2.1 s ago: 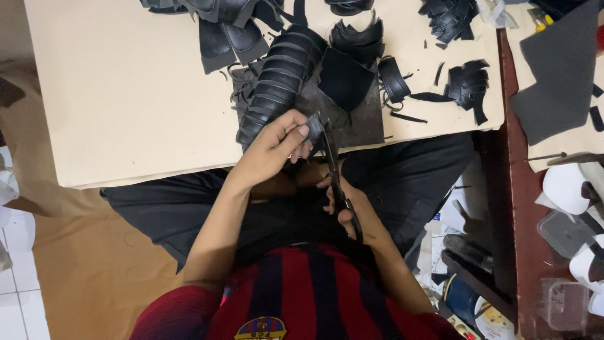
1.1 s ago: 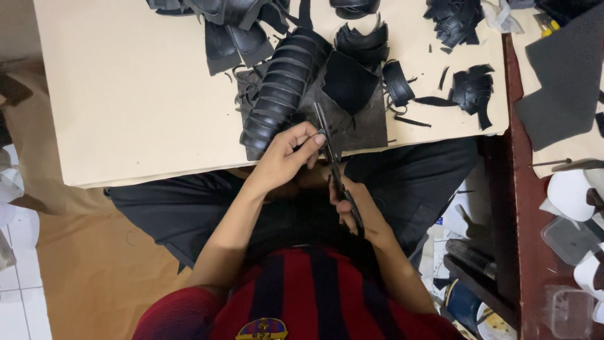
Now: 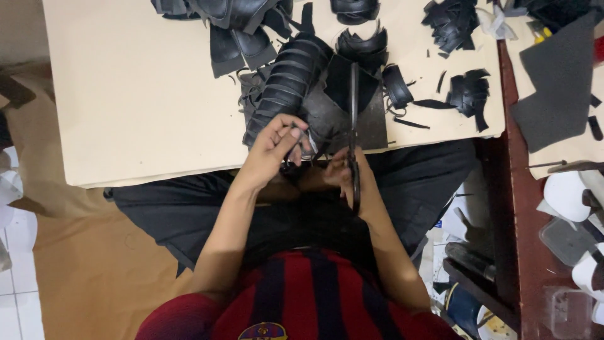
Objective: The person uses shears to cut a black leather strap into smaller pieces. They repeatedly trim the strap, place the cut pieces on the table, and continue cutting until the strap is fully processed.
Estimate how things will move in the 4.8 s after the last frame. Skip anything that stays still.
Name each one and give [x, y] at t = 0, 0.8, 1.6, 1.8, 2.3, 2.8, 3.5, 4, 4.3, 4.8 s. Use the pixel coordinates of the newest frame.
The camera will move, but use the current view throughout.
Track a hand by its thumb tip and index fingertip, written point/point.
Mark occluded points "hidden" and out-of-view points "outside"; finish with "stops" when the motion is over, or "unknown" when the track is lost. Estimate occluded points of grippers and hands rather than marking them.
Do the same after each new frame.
black-handled metal shears: [354, 146] [354, 149] [333, 147] [335, 148] [334, 152] [397, 113] [366, 114] [310, 117] stops
small black leather strap piece: [306, 140] [321, 88] hidden hidden hidden hidden hidden hidden hidden hidden
black leather panel of joined straps: [349, 85] [349, 85] [349, 85] [354, 74] [326, 67] [334, 127] [323, 101] [328, 97] [333, 104] [330, 103]
left hand: [299, 132]/[306, 120] [336, 100]/[320, 93] [393, 99]/[376, 75] [356, 127]/[361, 95] [303, 53]/[302, 48] [324, 105]/[332, 78] [316, 109]/[316, 92] [306, 97]/[314, 96] [316, 102]/[323, 101] [316, 103]/[322, 101]
right hand: [340, 163]/[336, 157] [347, 151]/[349, 146] [328, 157]/[342, 155] [329, 157]/[342, 151] [334, 174]/[340, 162] [345, 137]/[372, 129] [346, 133]/[362, 128] [360, 106]/[374, 97] [382, 92]/[403, 79] [404, 83]/[413, 80]

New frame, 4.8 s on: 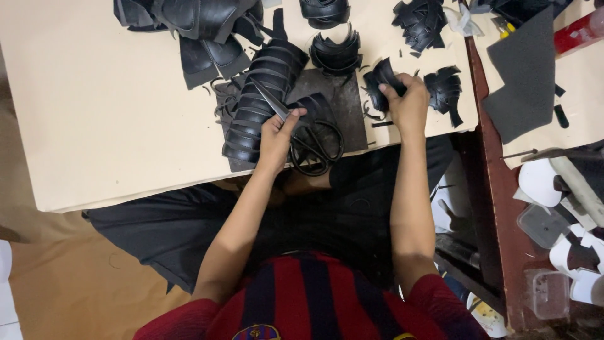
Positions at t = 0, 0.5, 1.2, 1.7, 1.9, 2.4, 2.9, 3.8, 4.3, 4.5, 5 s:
bunch of curved black leather strips: [384, 82] [387, 80] [386, 74] [381, 78] [382, 80] [367, 97] [371, 93] [366, 99] [416, 78] [401, 69] [383, 83]
right hand: [383, 85]/[391, 82] [396, 74]/[396, 74] [396, 71]/[396, 70] [369, 99]/[381, 94] [372, 92]/[379, 93] [351, 103]/[356, 100] [356, 101]/[371, 110] [354, 106]/[365, 105] [400, 78]/[404, 73] [391, 72]/[397, 67] [356, 104]/[364, 93]

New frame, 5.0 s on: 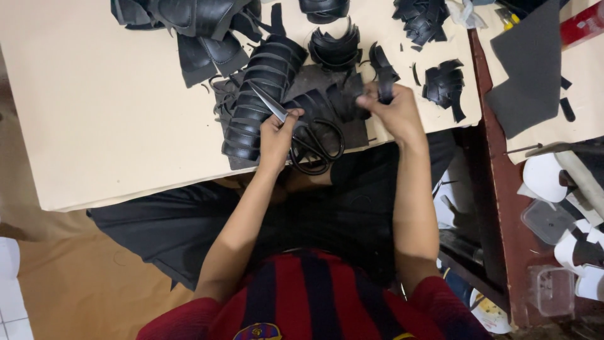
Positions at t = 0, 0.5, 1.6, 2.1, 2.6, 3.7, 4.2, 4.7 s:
bunch of curved black leather strips: [383, 77] [378, 79] [398, 68] [395, 63] [392, 60] [378, 71] stops
curved black leather strip: [340, 102] [340, 102] [340, 102] [340, 102] [340, 102] [340, 102] [340, 102] [362, 94]
right hand: [355, 99]/[364, 88] [349, 100]/[351, 93] [384, 77]/[395, 70] [391, 70]/[394, 65] [377, 73]/[387, 67] [383, 94]/[384, 85] [379, 97]/[382, 94] [354, 105]/[363, 90]

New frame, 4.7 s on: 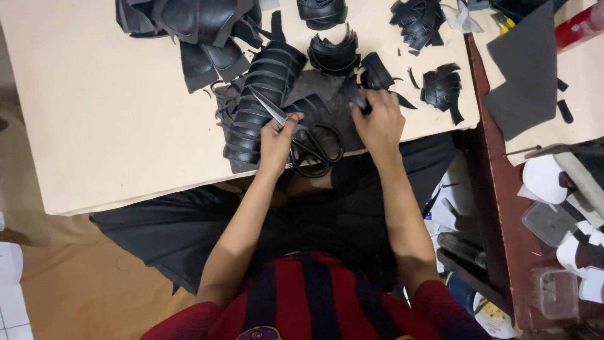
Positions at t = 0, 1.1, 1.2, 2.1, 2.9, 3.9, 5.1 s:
black-handled metal shears: [293, 129] [293, 131] [292, 131] [293, 133] [293, 132] [340, 169] [334, 192]
black leather panel of joined straps: [308, 112] [308, 113] [307, 113] [310, 115] [308, 114] [305, 107] [324, 121]
curved black leather strip: [356, 95] [357, 91] [359, 86] [344, 100] [345, 91] hidden hidden
left hand: [294, 116]/[301, 112] [295, 116]/[302, 113] [295, 117]/[302, 114] [295, 117]/[302, 113] [296, 118]/[303, 115] [301, 128]/[299, 101] [322, 153]/[319, 114]
right hand: [352, 108]/[361, 94] [354, 95]/[363, 75] [354, 92]/[366, 75] [342, 111]/[349, 99] [337, 97]/[348, 87] [334, 198]/[330, 192] [357, 214]/[320, 202]

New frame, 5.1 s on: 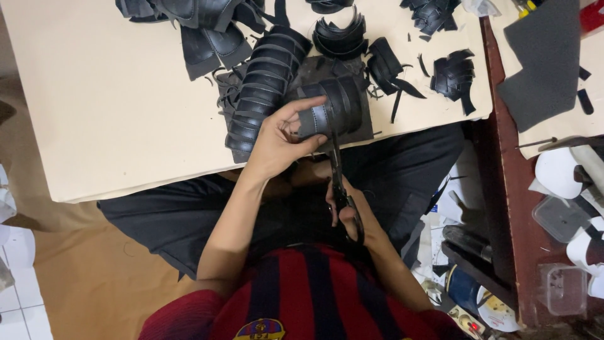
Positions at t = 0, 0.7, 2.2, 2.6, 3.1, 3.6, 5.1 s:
black-handled metal shears: [339, 181] [339, 175] [341, 144] [337, 167] [336, 174] [337, 175] [376, 104]
black leather panel of joined straps: [329, 107] [332, 113] [306, 72] stops
stitched black leather strap piece: hidden hidden [302, 109] [306, 120] [309, 140] [308, 143] [331, 130]
left hand: [327, 141]/[324, 100] [329, 144]/[325, 97] [302, 118]/[301, 76] [318, 121]/[313, 115] [329, 149]/[319, 147] [330, 148]/[321, 148] [315, 151]/[305, 143]
right hand: [362, 204]/[324, 191] [345, 219]/[324, 196] [338, 172]/[325, 169] [350, 206]/[323, 180] [351, 221]/[326, 186] [343, 221]/[324, 187] [323, 148]/[353, 137]

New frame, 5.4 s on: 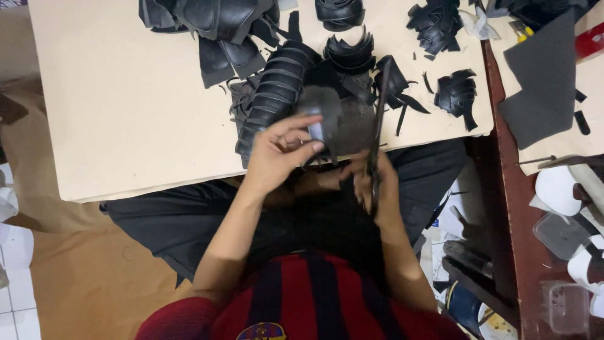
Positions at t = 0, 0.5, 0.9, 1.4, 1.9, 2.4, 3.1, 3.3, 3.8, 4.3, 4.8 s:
black-handled metal shears: [377, 137] [341, 188] [342, 184] [343, 186] [341, 187] [341, 186] [343, 187] [345, 180] [348, 179] [341, 193] [341, 192]
stitched black leather strap piece: [318, 125] [321, 127] [320, 127] [321, 129] [324, 133] [327, 132] [332, 139] [336, 143] [332, 144] [315, 148] [314, 152]
left hand: [323, 148]/[319, 119] [324, 150]/[319, 115] [324, 150]/[320, 114] [327, 153]/[322, 113] [328, 148]/[325, 118] [326, 144]/[322, 121] [335, 150]/[330, 130] [342, 156]/[335, 133] [329, 153]/[331, 132] [315, 147]/[318, 146] [323, 156]/[323, 160]
right hand: [354, 182]/[355, 160] [360, 231]/[325, 199] [366, 234]/[328, 205] [355, 230]/[335, 220] [352, 229]/[331, 208] [359, 220]/[327, 209] [348, 216]/[325, 205] [355, 209]/[327, 203] [357, 213]/[325, 200] [356, 245]/[330, 205] [352, 239]/[330, 194]

